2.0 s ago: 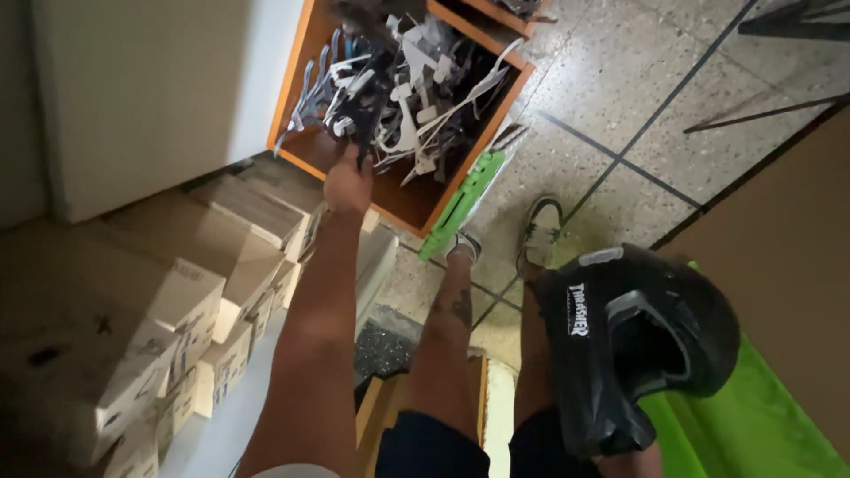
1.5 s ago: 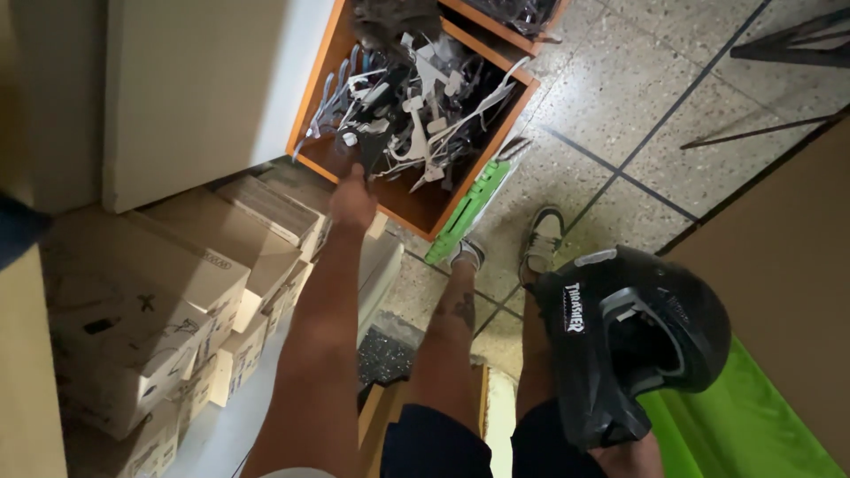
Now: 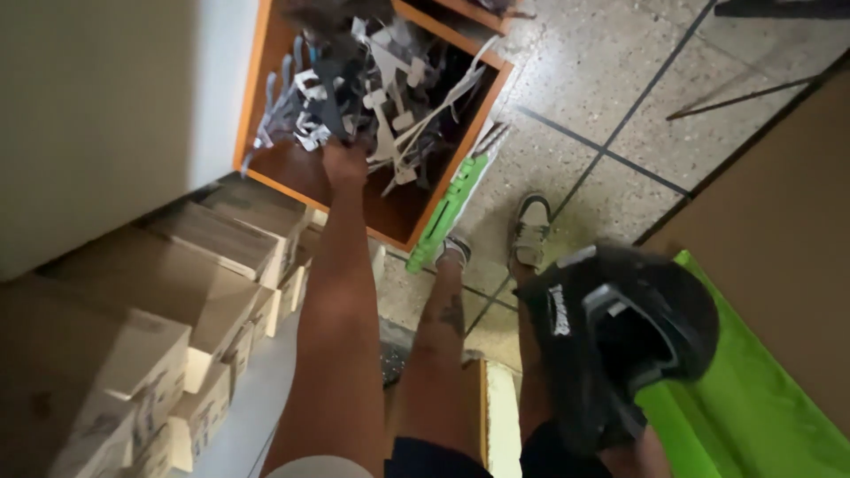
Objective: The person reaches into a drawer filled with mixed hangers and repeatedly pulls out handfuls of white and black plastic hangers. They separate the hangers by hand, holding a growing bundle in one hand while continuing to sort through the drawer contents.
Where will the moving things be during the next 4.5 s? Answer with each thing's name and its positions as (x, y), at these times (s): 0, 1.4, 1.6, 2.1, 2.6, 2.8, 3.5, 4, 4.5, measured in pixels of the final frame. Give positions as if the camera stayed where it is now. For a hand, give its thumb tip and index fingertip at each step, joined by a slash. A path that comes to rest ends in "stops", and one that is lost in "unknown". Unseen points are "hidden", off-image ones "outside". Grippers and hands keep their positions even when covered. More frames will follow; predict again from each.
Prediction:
black full-face helmet: (619, 335) (586, 141) (597, 103) outside outside stops
black clip hanger: (335, 96) (306, 212) (310, 205) (310, 211) (234, 210) (238, 196) (318, 139) (302, 138) (321, 217)
clear plastic hanger: hidden (355, 177) (354, 181) (356, 168) (394, 150) (367, 158) (379, 159) (368, 146) (475, 156)
left hand: (352, 138)/(347, 139) (347, 218)/(343, 235) (353, 216)/(348, 231) (354, 209)/(350, 228) (330, 197)/(317, 225) (312, 200)/(305, 224) (369, 185)/(348, 179) (352, 173)/(337, 181) (364, 227)/(370, 248)
right hand: (625, 385)/(608, 382) (603, 157)/(603, 164) (636, 123)/(616, 121) outside (451, 159)/(473, 103) (424, 114)/(417, 72) (405, 142)/(389, 141) (385, 128)/(365, 130) (544, 128)/(530, 106)

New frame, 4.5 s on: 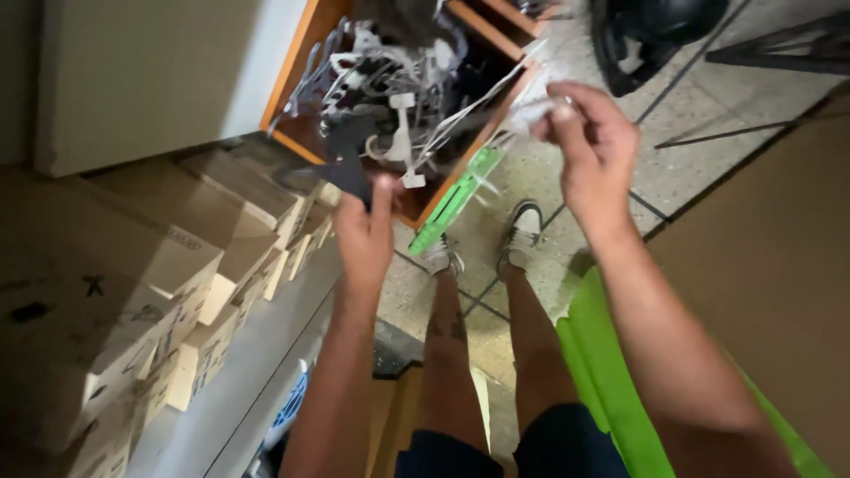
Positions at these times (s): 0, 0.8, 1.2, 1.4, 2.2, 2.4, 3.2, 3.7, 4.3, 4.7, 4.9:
black clip hanger: (348, 170) (525, 182) (518, 175) (526, 171) (616, 237) (576, 201) (601, 209) (595, 219) (566, 212) (533, 189) (517, 176)
clear plastic hanger: (498, 126) (638, 275) (636, 203) (653, 220) (640, 238) (636, 167) (620, 182) (599, 182) (578, 183) (542, 165) (529, 163)
clear plastic hanger: hidden hidden hidden hidden hidden hidden hidden (356, 72) (340, 131) (346, 140) (343, 145)
left hand: (387, 184)/(387, 207) (545, 219)/(530, 211) (533, 207)/(532, 210) (530, 208)/(534, 211) (591, 272)/(590, 257) (570, 243)/(568, 241) (591, 258)/(582, 212) (351, 89)/(352, 102) (337, 160)/(346, 152) (343, 235)/(339, 210) (343, 243)/(339, 220)
right hand: (560, 107)/(551, 86) (696, 198)/(683, 177) (650, 212)/(649, 179) (667, 215)/(669, 185) (777, 182)/(746, 143) (727, 203)/(727, 171) (632, 236)/(623, 214) (610, 259)/(596, 246) (568, 249)/(553, 239) (529, 220)/(511, 214) (511, 214)/(492, 206)

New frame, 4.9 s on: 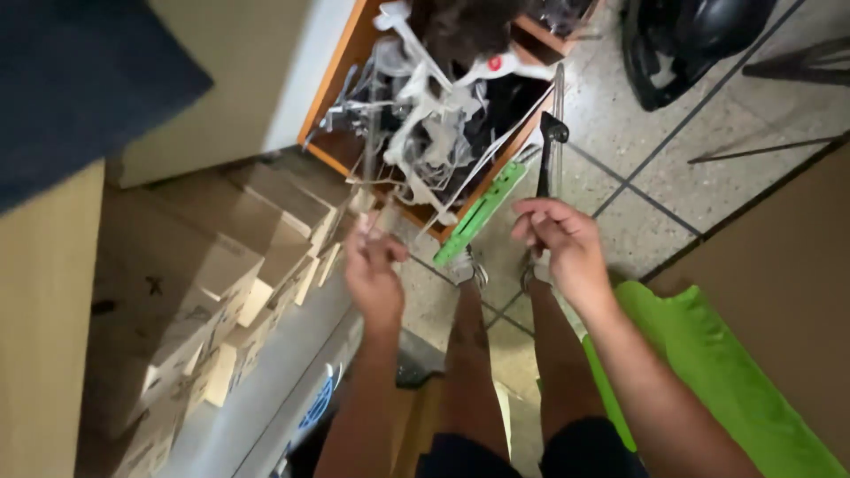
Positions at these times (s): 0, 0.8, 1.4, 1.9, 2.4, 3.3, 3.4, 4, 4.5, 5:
black clip hanger: (545, 179) (563, 178) (528, 150) (530, 130) (610, 176) (681, 214) (665, 222) (748, 216) (785, 214) (763, 268)
clear plastic hanger: (558, 166) (572, 159) (543, 130) (547, 118) (635, 136) (671, 189) (672, 188) (679, 182) (687, 176) (667, 248)
clear plastic hanger: (375, 146) (413, 145) (369, 169) (391, 200) (473, 154) (570, 236) (571, 236) (564, 305) (566, 283) (588, 247)
left hand: (371, 240)/(368, 218) (416, 208)/(421, 185) (413, 253)/(407, 227) (337, 233)/(352, 206) (466, 242)/(443, 205) (563, 262)/(593, 255) (562, 248)/(578, 241) (520, 219)/(533, 211) (578, 163)/(587, 168) (585, 154)/(595, 161)
right hand: (538, 217)/(519, 209) (561, 207)/(550, 198) (513, 196)/(499, 178) (516, 177)/(499, 157) (611, 218)/(603, 194) (719, 260)/(727, 225) (704, 266)/(704, 231) (774, 267)/(793, 227) (840, 249)/(821, 203) (804, 245)/(800, 226)

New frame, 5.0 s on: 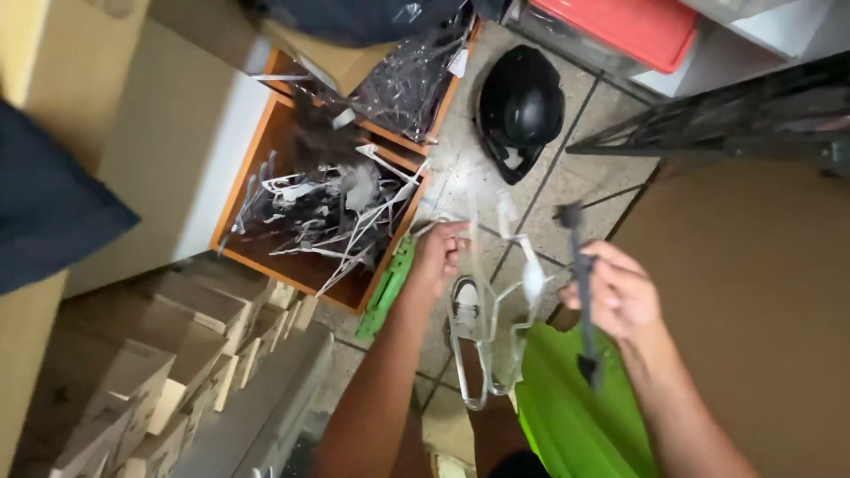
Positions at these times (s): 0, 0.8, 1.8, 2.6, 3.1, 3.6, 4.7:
black clip hanger: (583, 285) (505, 268) (504, 276) (520, 258) (527, 284) (487, 262) (462, 289)
clear plastic hanger: (521, 285) (482, 301) (485, 286) (492, 251) (498, 273) (455, 254) (444, 275)
clear plastic hanger: (475, 299) (463, 281) (464, 267) (479, 263) (486, 290) (444, 266) (425, 290)
clear plastic hanger: hidden hidden hidden hidden (340, 188) (294, 173) (271, 236)
left hand: (454, 226)/(464, 229) (424, 185)/(470, 210) (388, 185)/(436, 218) (333, 208)/(337, 201) (334, 198)/(338, 197) (287, 199)/(290, 182) (292, 250)/(300, 263)
right hand: (601, 264)/(592, 252) (538, 255)/(528, 256) (522, 248)/(510, 212) (544, 236)/(528, 229) (552, 264)/(538, 256) (520, 248)/(503, 237) (491, 273)/(478, 264)

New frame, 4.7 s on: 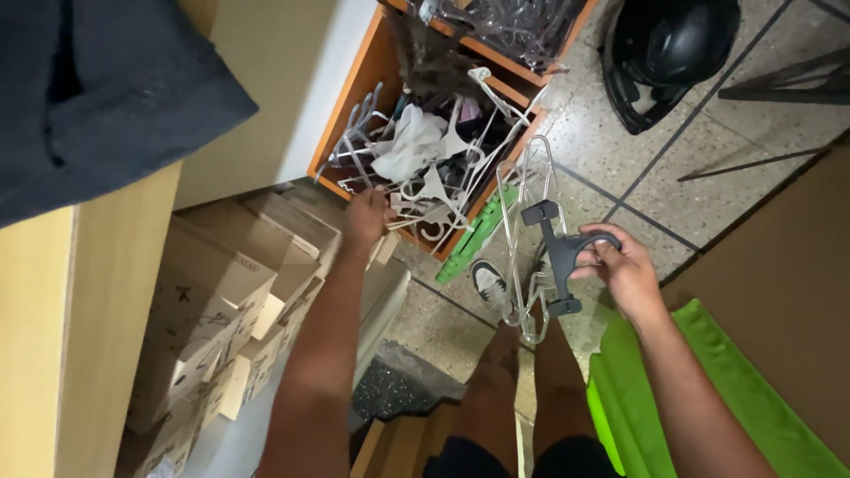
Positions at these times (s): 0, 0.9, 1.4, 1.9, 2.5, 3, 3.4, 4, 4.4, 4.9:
black clip hanger: (560, 255) (550, 257) (553, 255) (552, 256) (555, 258) (547, 268) (585, 235) (567, 209) (581, 254) (574, 257)
clear plastic hanger: (542, 236) (528, 246) (531, 237) (531, 238) (538, 244) (528, 258) (552, 223) (540, 203) (553, 241) (542, 272)
clear plastic hanger: (518, 250) (509, 251) (510, 243) (509, 246) (511, 250) (502, 263) (526, 235) (517, 203) (526, 247) (519, 278)
clear plastic hanger: (365, 173) (393, 168) (389, 184) (357, 195) (413, 159) (415, 151) (370, 128) (396, 186) (380, 206) (489, 247)
left hand: (384, 189)/(389, 203) (403, 175)/(393, 181) (398, 184)/(378, 193) (376, 196)/(373, 184) (412, 178)/(404, 177) (428, 157)/(426, 160) (377, 129)/(391, 109) (400, 162)/(412, 185) (384, 198)/(420, 195) (456, 222)/(539, 217)
right hand: (599, 242)/(584, 229) (589, 243)/(575, 230) (591, 241)/(576, 229) (591, 243)/(576, 231) (594, 248)/(578, 234) (581, 251)/(565, 237) (592, 215)/(585, 203) (582, 199)/(576, 185) (609, 238)/(600, 224) (615, 237)/(604, 216)

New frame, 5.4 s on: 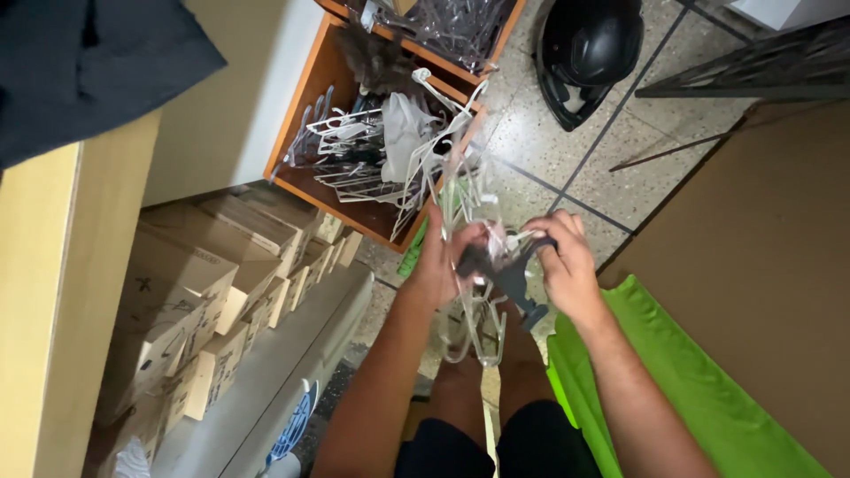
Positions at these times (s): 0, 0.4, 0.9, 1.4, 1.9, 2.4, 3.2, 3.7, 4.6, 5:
black clip hanger: (510, 276) (503, 292) (509, 275) (549, 239) (553, 273) (555, 267) (534, 275) (539, 285) (456, 237) (466, 255)
clear plastic hanger: (485, 259) (469, 261) (468, 252) (520, 204) (521, 243) (522, 232) (500, 239) (500, 255) (428, 222) (439, 234)
clear plastic hanger: (474, 259) (463, 262) (464, 252) (516, 207) (517, 243) (516, 232) (494, 239) (494, 255) (422, 223) (433, 235)
clear plastic hanger: (458, 252) (456, 258) (459, 253) (511, 209) (512, 245) (511, 232) (489, 242) (489, 255) (416, 224) (429, 235)
clear plastic hanger: hidden hidden hidden hidden (353, 173) (311, 171) (264, 246) (271, 270) (352, 259) (350, 219)
left hand: (427, 207)/(489, 229) (412, 213)/(496, 223) (422, 213)/(486, 205) (394, 242)/(389, 231) (369, 193)/(362, 198) (317, 196)/(300, 209) (256, 232)/(262, 243) (242, 291)/(251, 285) (359, 333)/(367, 320) (354, 257)/(355, 253)
right hand: (537, 242)/(522, 231) (528, 260)/(507, 249) (535, 249)/(520, 234) (578, 213)/(570, 206) (581, 250)/(571, 240) (584, 248)/(574, 230) (565, 247)/(555, 234) (566, 262)/(556, 246) (468, 238)/(474, 234) (473, 242)/(481, 246)

